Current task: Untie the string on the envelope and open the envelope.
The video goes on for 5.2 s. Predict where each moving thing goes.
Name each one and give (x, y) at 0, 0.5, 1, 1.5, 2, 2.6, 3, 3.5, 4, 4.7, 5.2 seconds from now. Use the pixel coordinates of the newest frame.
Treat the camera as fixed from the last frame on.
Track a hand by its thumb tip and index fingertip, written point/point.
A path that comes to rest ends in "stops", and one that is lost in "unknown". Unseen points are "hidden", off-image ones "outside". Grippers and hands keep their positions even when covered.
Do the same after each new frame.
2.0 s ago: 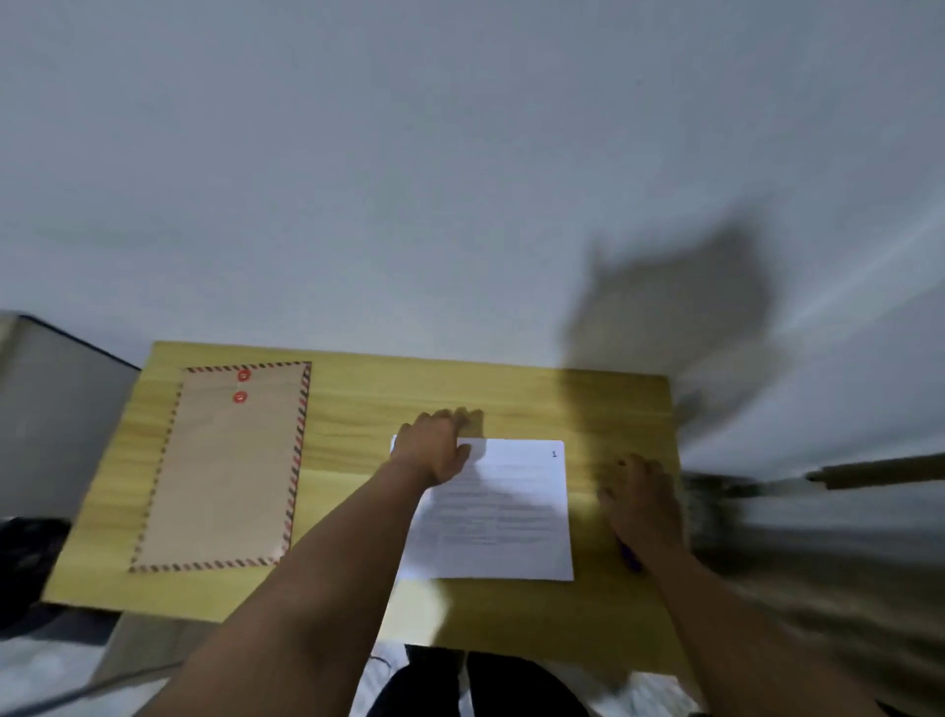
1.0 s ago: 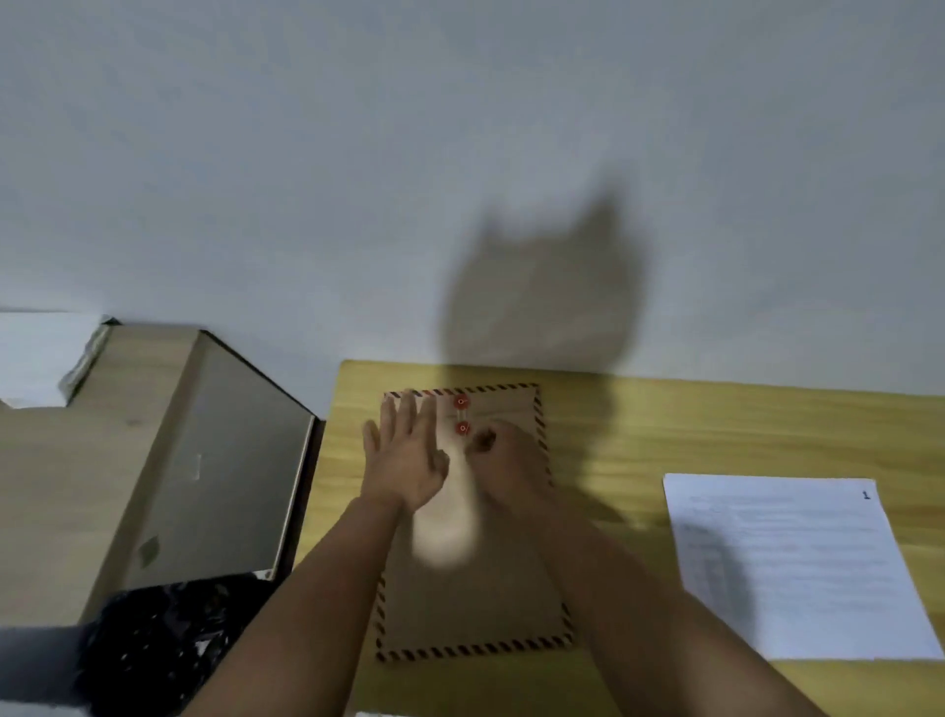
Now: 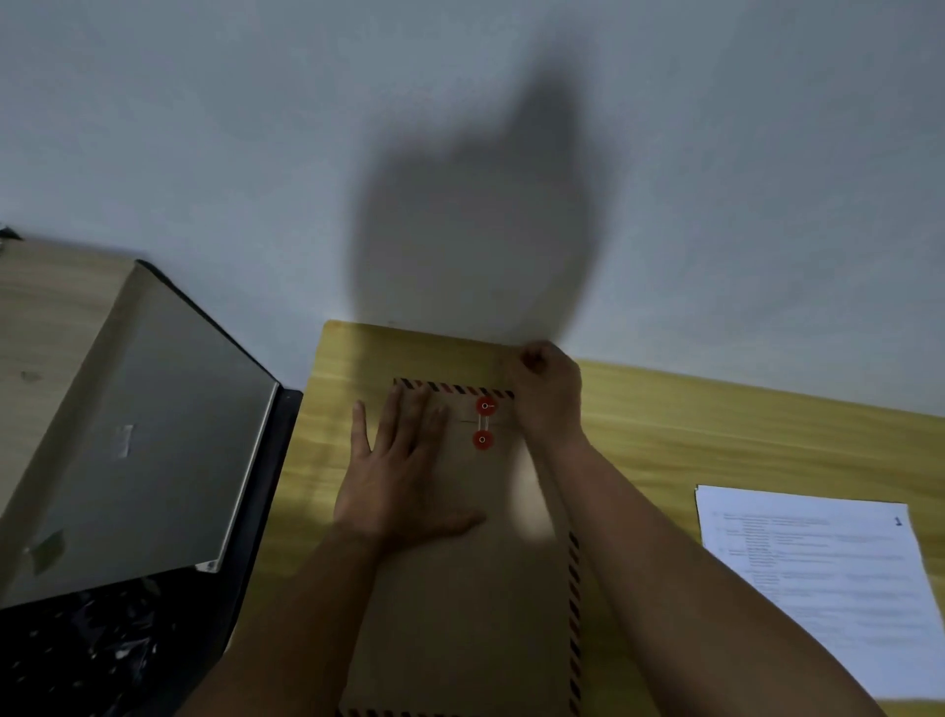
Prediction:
brown string-tie envelope with striped border: (470, 544) (470, 544) (470, 544) (470, 544) (470, 544) (470, 544) (470, 544) (470, 544) (469, 541) (491, 594) (561, 679)
left hand: (481, 514)/(441, 403) (480, 508)/(433, 411) (481, 504)/(433, 408) (480, 501)/(437, 402) (480, 504)/(435, 405) (480, 502)/(437, 404) (480, 503)/(433, 409) (479, 507)/(438, 437) (478, 502)/(437, 404) (532, 546)/(507, 451) (726, 544)/(669, 568)
right hand: (513, 364)/(510, 372) (485, 427)/(486, 421) (539, 398)/(527, 405) (454, 397)/(458, 410) (520, 445)/(521, 435) (449, 381)/(454, 399) (504, 472)/(499, 483) (546, 374)/(541, 342) (529, 418)/(519, 395) (638, 465)/(647, 510) (775, 564)/(753, 595)

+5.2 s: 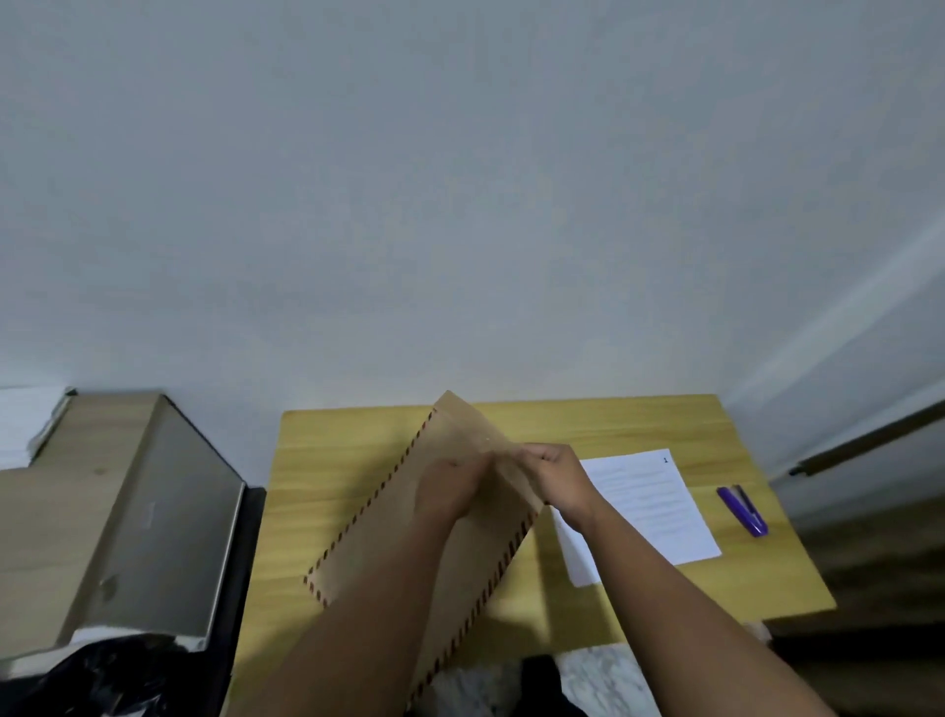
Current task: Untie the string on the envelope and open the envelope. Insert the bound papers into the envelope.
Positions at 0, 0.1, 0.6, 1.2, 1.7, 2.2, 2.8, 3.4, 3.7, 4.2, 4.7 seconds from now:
brown string-tie envelope with striped border: (427, 532) (440, 515) (490, 494) (500, 511) (480, 528) (464, 536) (472, 516) (470, 519) (469, 527) (481, 534) (480, 537)
bound white printed papers: (631, 514) (631, 514) (631, 514) (631, 514) (631, 514) (631, 514) (619, 511) (617, 520) (645, 390) (632, 385) (622, 371)
left hand: (493, 451)/(482, 479) (498, 452)/(487, 479) (548, 464)/(528, 475) (538, 485)/(511, 450) (531, 500)/(501, 462) (499, 504)/(473, 458) (505, 489)/(487, 454) (506, 495)/(483, 461) (508, 498)/(490, 473) (522, 499)/(508, 477) (526, 499)/(516, 496)
right hand: (515, 455)/(503, 467) (524, 449)/(509, 451) (540, 446)/(533, 453) (565, 468)/(591, 477) (657, 487)/(676, 466) (660, 513)/(695, 478) (666, 494)/(675, 485) (671, 512)/(661, 499) (689, 369)/(671, 330) (669, 330)/(642, 285) (663, 324)/(639, 277)

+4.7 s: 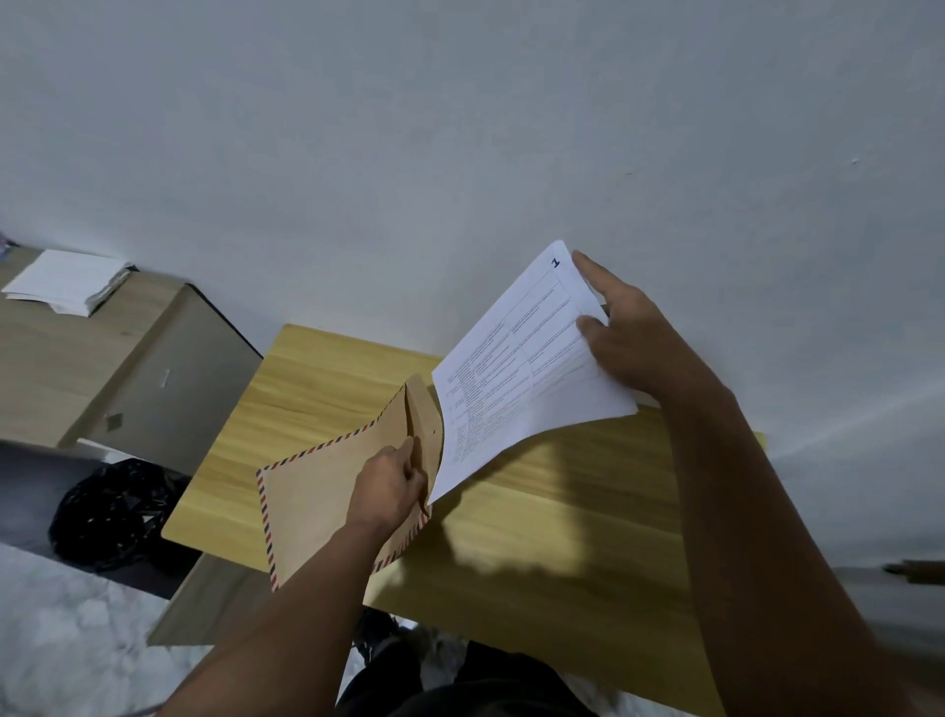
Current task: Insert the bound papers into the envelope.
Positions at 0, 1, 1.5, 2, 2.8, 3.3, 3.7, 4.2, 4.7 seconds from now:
brown string-tie envelope with striped border: (349, 488) (371, 494) (369, 494) (362, 480) (364, 496) (363, 498) (385, 470) (398, 449) (428, 433)
bound white printed papers: (524, 365) (546, 368) (536, 352) (518, 390) (494, 389) (503, 397) (484, 407) (462, 405) (475, 401)
left hand: (414, 469)/(411, 463) (432, 471)/(433, 464) (439, 483)/(437, 485) (419, 457)/(420, 463) (426, 445)/(422, 468) (418, 470)/(411, 475) (448, 448)/(440, 468) (453, 430)/(445, 441) (467, 426)/(468, 417)
right hand: (588, 320)/(577, 253) (601, 321)/(584, 255) (596, 311)/(580, 244) (576, 333)/(553, 270) (542, 343)/(533, 281) (554, 345)/(542, 284) (521, 355)/(520, 300) (511, 373)/(519, 318) (492, 388)/(488, 383)

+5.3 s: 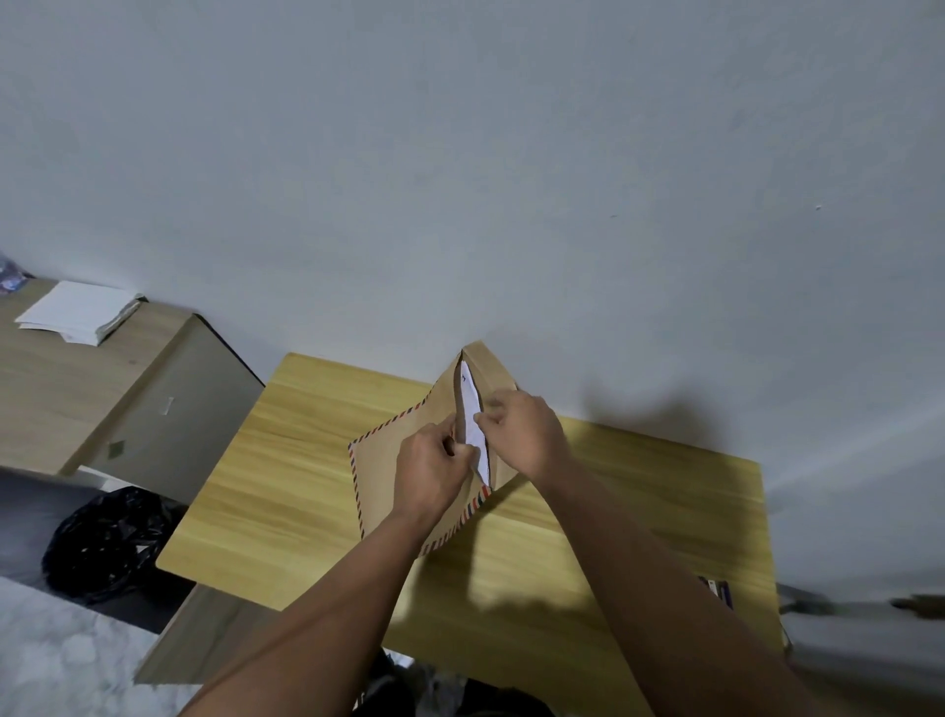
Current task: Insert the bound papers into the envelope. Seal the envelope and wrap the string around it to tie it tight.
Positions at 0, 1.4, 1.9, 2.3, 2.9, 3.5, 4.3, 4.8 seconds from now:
brown string-tie envelope with striped border: (427, 458) (435, 522) (426, 534) stops
left hand: (461, 452)/(458, 444) (416, 433)/(414, 430) (428, 463)/(440, 429) stops
right hand: (483, 415)/(486, 405) (495, 455)/(492, 441) (477, 455)/(481, 452) (466, 437)/(472, 437) (450, 439)/(454, 431) (463, 428)/(454, 426) (464, 465)/(465, 453) (458, 459)/(459, 458)

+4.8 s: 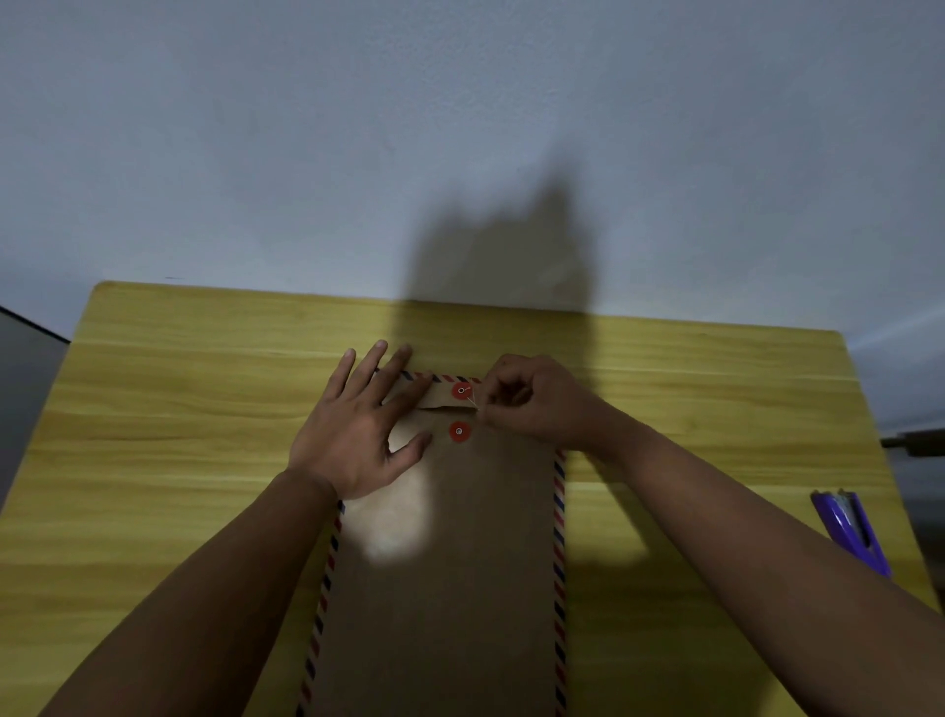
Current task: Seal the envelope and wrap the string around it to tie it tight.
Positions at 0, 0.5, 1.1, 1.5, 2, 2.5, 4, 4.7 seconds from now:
left hand: (424, 430)/(424, 375) (424, 431)/(424, 373) (424, 430)/(424, 373) (426, 431)/(425, 372) (426, 430)/(426, 372) (426, 431)/(426, 372) (428, 431)/(426, 371) (407, 413)/(420, 369)
right hand: (483, 415)/(484, 413) (522, 350)/(554, 356) (438, 567)/(458, 563) unknown

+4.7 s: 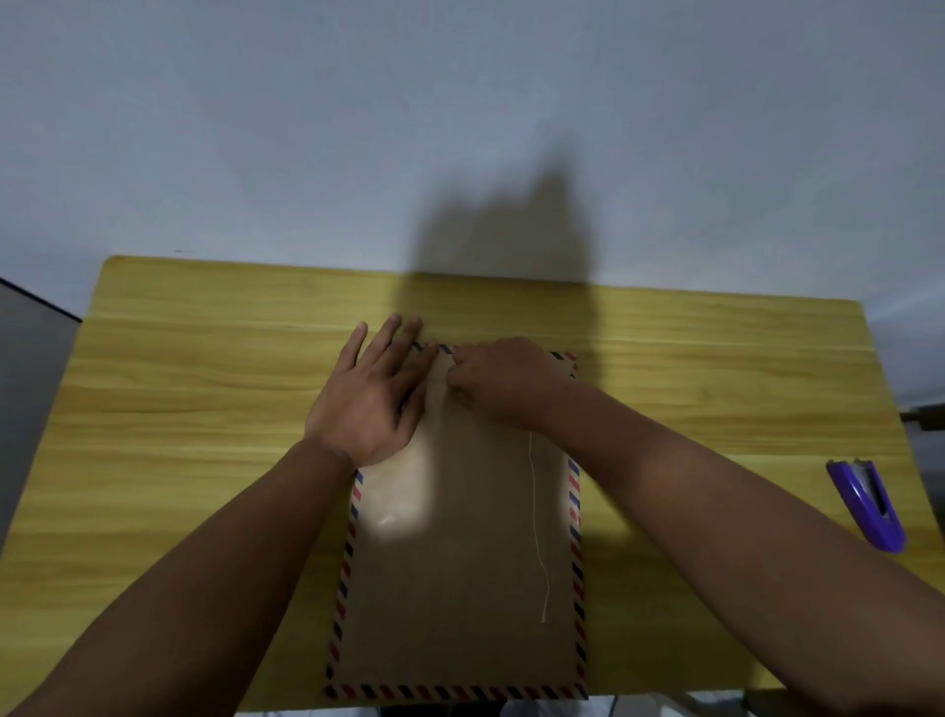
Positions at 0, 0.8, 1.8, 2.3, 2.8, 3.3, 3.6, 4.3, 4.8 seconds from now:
right hand: (457, 380)/(458, 381) (497, 356)/(496, 357) (507, 398)/(499, 394) (502, 434)/(502, 444) (465, 420)/(463, 418) (454, 354)/(448, 356) (488, 354)/(483, 356) (502, 432)/(499, 440) (446, 420)/(447, 428)

